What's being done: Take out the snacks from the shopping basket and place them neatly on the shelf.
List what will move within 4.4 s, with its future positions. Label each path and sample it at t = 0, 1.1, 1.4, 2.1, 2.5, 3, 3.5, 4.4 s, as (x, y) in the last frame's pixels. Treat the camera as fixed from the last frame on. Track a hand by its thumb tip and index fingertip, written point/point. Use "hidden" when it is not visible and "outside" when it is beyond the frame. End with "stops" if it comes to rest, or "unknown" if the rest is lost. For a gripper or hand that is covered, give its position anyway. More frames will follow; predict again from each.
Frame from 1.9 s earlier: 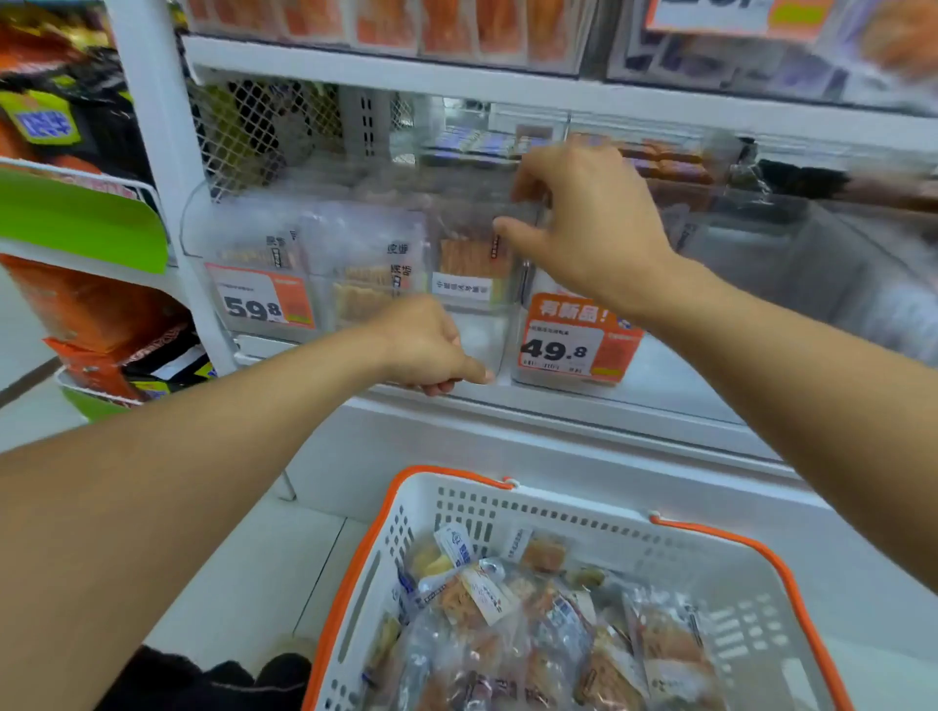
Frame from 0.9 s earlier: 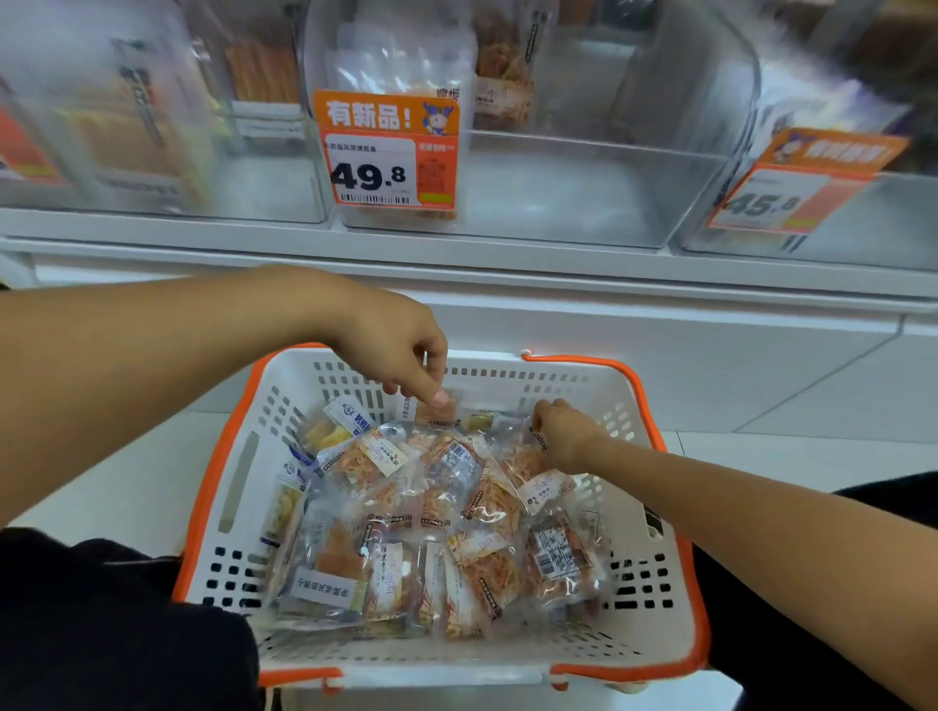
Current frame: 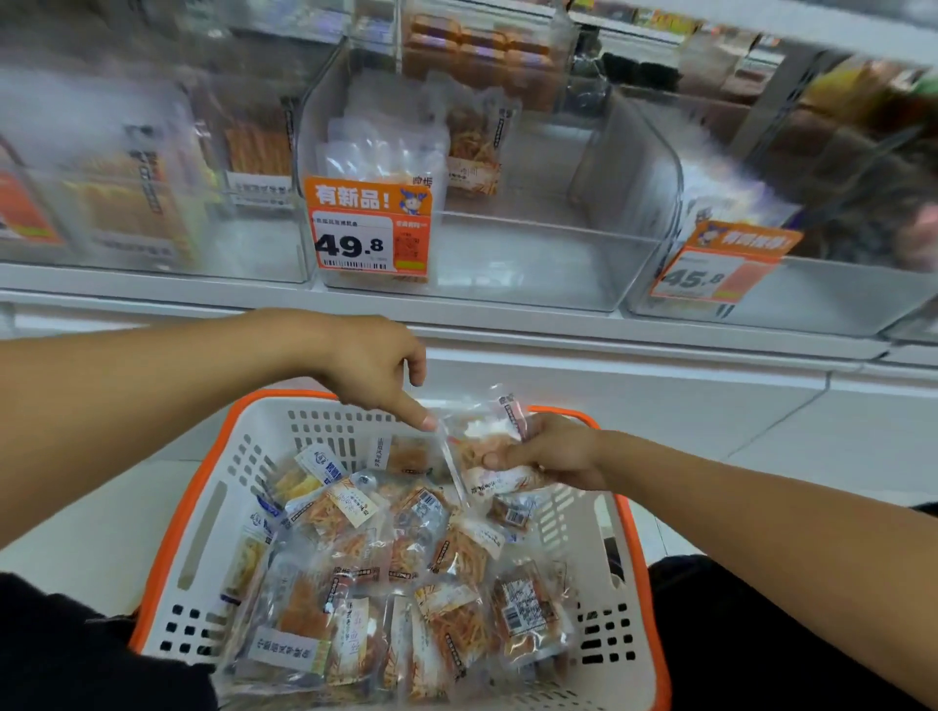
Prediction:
clear packet of shredded snack: (487, 447) (473, 160) (468, 151) (468, 151) (468, 151) (468, 151) hidden hidden
clear packet of shredded snack: (466, 550) (466, 550) (466, 550) (466, 550) (466, 550) (498, 514) (440, 211) (483, 159)
left hand: (439, 429)/(420, 392) (424, 145)/(426, 124) (428, 151)/(429, 132) (466, 238)/(461, 231) (423, 544)/(427, 519) (441, 502)/(458, 438) (448, 212)/(449, 186) (418, 184)/(424, 175)
right hand: (489, 469)/(490, 466) (497, 180)/(499, 193) (493, 173)/(491, 182) (507, 114)/(536, 131) (557, 621)/(515, 555) (506, 501)/(518, 512) (493, 261)/(455, 253) (524, 108)/(503, 117)

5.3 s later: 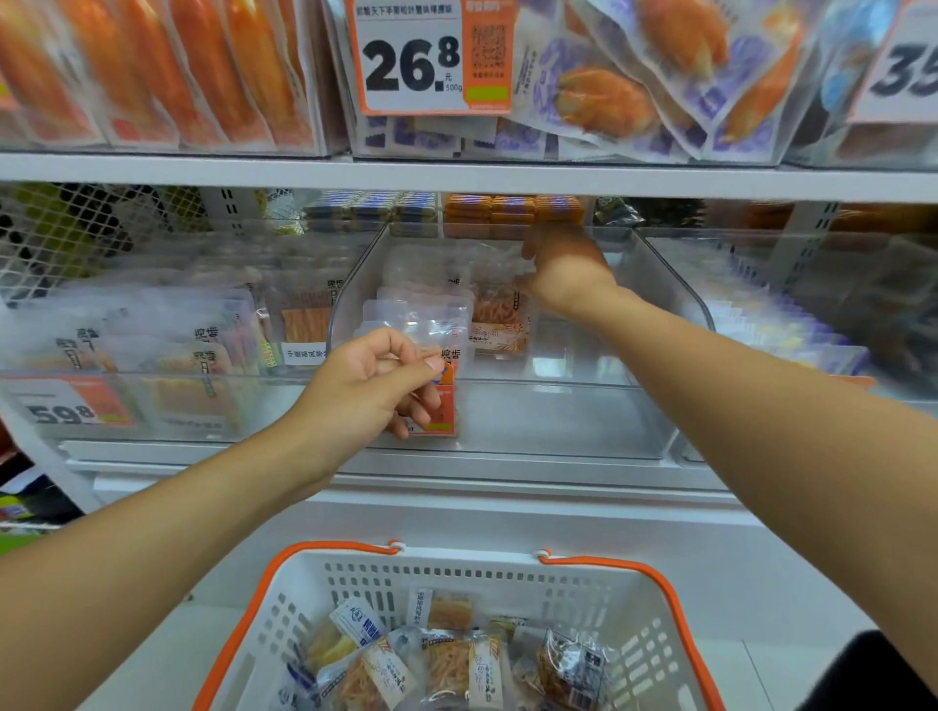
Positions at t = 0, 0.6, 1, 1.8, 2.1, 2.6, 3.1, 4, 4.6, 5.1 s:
clear packet of shredded snack: outside outside outside (461, 480) (400, 370) (551, 323) (496, 322) (499, 347) stops
clear packet of shredded snack: outside outside outside outside outside outside outside outside outside (519, 504)

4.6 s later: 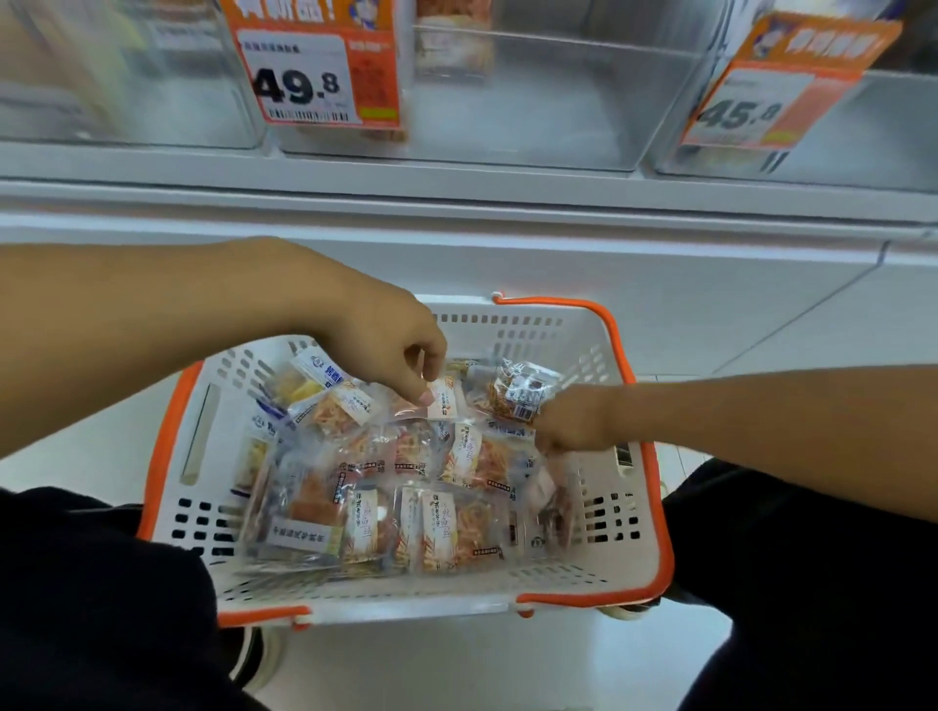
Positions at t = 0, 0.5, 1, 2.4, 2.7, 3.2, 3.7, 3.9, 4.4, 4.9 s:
clear packet of shredded snack: (545, 491) (483, 141) outside (454, 11) (454, 11) (454, 11) (454, 11) (454, 11) (454, 11) hidden
clear packet of shredded snack: hidden (552, 496) (552, 496) (552, 496) (552, 496) (560, 512) (508, 308) (495, 66) outside outside
left hand: (438, 400)/(436, 379) (438, 201)/(455, 146) outside/(332, 1) (369, 14)/outside (458, 346)/(458, 331) (465, 440)/(466, 425) (481, 340)/(484, 314) (475, 176)/(484, 159) outside outside
right hand: (555, 445)/(562, 449) (503, 109)/(504, 155) outside outside (525, 397)/(524, 379) (597, 522)/(577, 511) (539, 272)/(509, 255) (543, 81)/(489, 36) (550, 0)/outside (471, 32)/outside

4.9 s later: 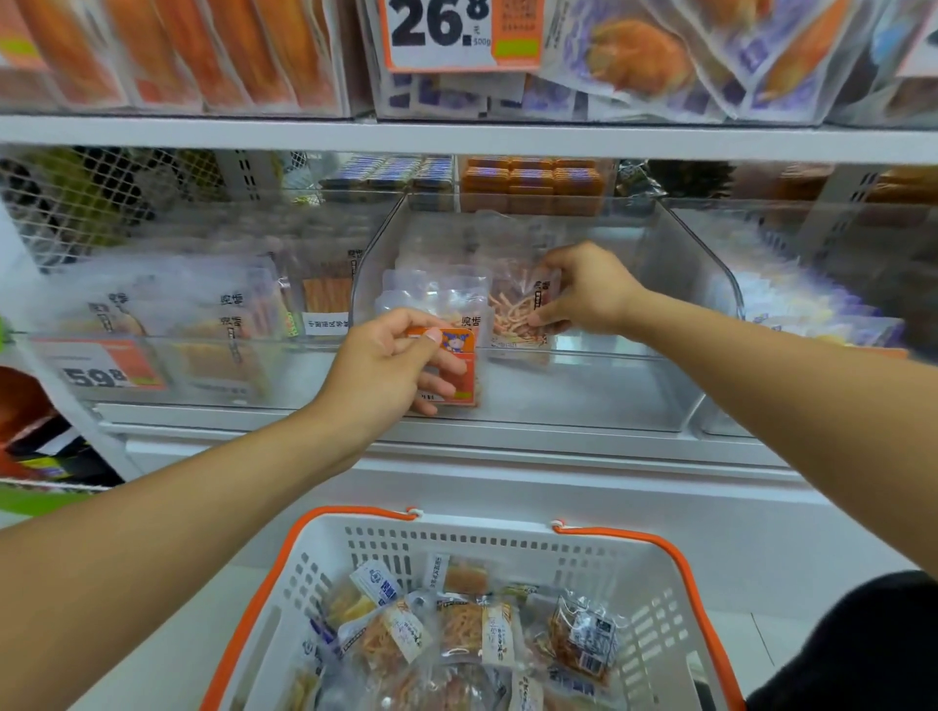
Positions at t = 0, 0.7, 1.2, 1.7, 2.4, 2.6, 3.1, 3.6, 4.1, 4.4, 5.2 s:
clear packet of shredded snack: (542, 696) (542, 696) outside (473, 580) (552, 306) (531, 328) stops
clear packet of shredded snack: (478, 632) (478, 632) (478, 632) (478, 632) (478, 632) (478, 632) (478, 632) (478, 632) (478, 632) (467, 637) (474, 520)
left hand: (434, 329)/(450, 330) (455, 586)/(443, 577) (440, 637)/(435, 601) (468, 572)/(473, 519) (446, 351)/(441, 327) (446, 351)/(440, 321) (453, 362)/(432, 352) (474, 388)/(452, 381) (419, 629)/(423, 589) (410, 598)/(413, 555) (512, 509)/(487, 530)
right hand: (532, 328)/(535, 290) (510, 592)/(534, 579) outside/(535, 701) (506, 596)/(489, 562) (565, 310)/(597, 309) (535, 323)/(555, 311) (518, 317)/(534, 307) (538, 284)/(578, 269) outside/(523, 644) (509, 706)/(491, 683) (498, 534)/(497, 540)

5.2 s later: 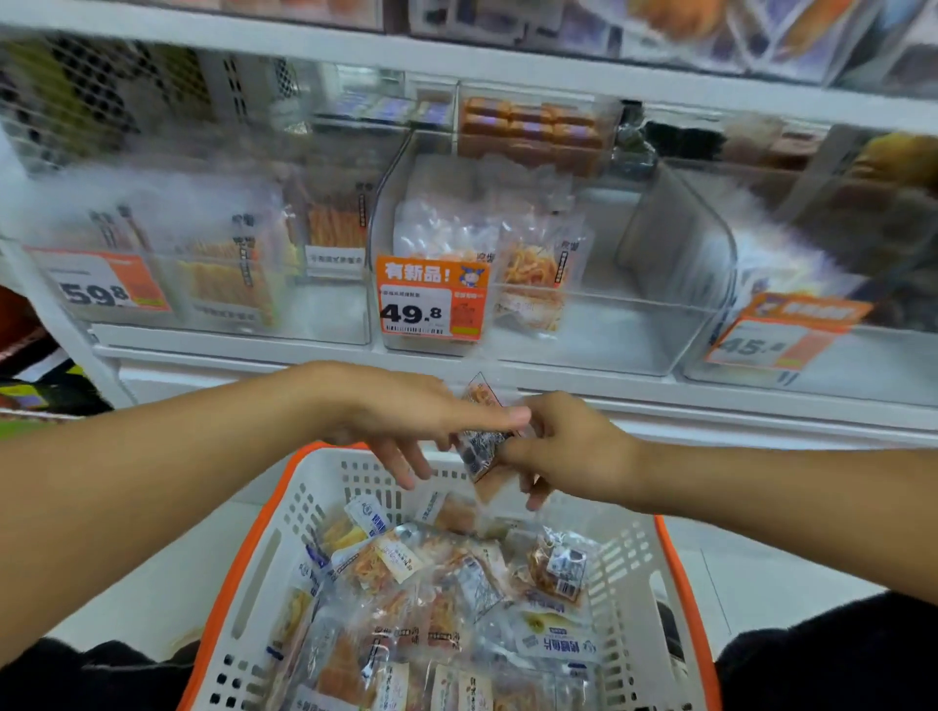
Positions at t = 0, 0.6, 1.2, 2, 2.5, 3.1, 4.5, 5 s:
clear packet of shredded snack: (487, 432) (514, 272) (540, 270) (537, 283) (537, 283) (537, 283) hidden hidden
clear packet of shredded snack: (472, 583) (472, 583) (472, 583) (472, 583) (460, 570) (517, 498) (554, 293) (535, 296)
left hand: (531, 414)/(497, 442) (544, 308)/(538, 268) (454, 258)/(451, 282) (424, 496)/(410, 480) (400, 490)/(390, 470) (415, 492)/(421, 438) (446, 293)/(461, 268) (455, 350)/(454, 336)
right hand: (504, 449)/(503, 454) (545, 280)/(538, 251) (553, 280)/(575, 270) (474, 541)/(482, 520) (457, 618)/(461, 541) (515, 462)/(520, 472) (587, 284)/(596, 275) (559, 248)/(578, 208)

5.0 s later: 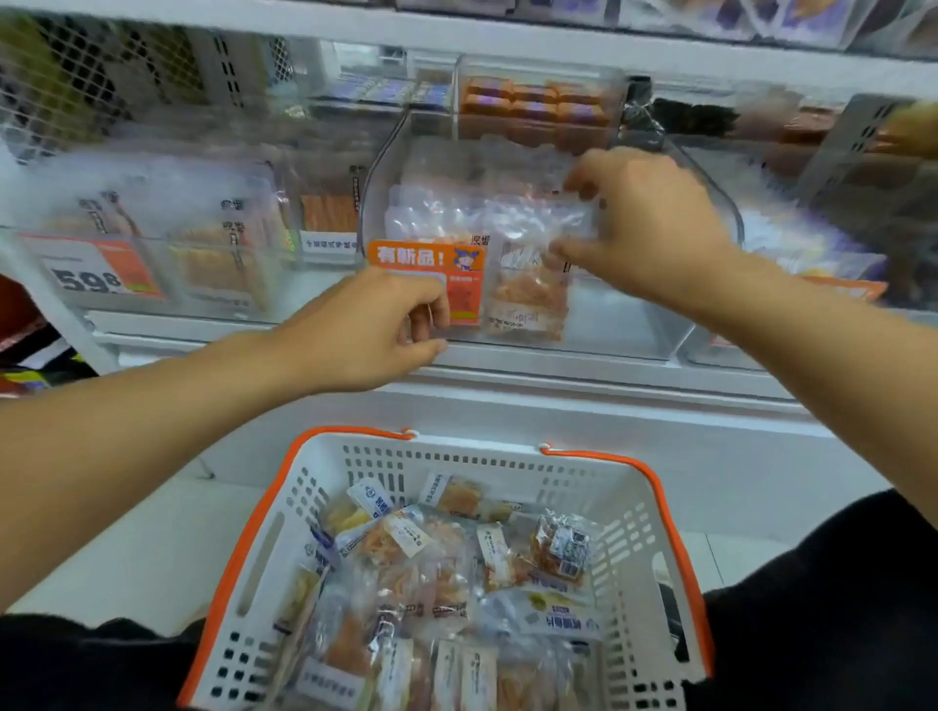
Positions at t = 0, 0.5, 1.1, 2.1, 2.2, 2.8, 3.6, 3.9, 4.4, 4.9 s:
clear packet of shredded snack: (561, 545) (561, 545) (530, 527) (500, 325) (526, 251) (531, 278) (523, 296) (535, 280) stops
left hand: (445, 347)/(443, 333) (404, 509)/(405, 474) (434, 496)/(427, 442) (514, 302)/(506, 258) (508, 244)/(482, 181) (481, 267)/(481, 253) (480, 284)/(483, 262) (462, 411)/(454, 406) (373, 491)/(370, 463) (352, 487)/(355, 462)
right hand: (551, 241)/(570, 200) (599, 581)/(574, 499) (549, 520)/(545, 517) (527, 312)/(524, 305) (552, 248)/(543, 235) (564, 260)/(564, 264) (572, 276)/(555, 298) (495, 363)/(522, 367) (476, 561)/(476, 523) (466, 537)/(506, 503)

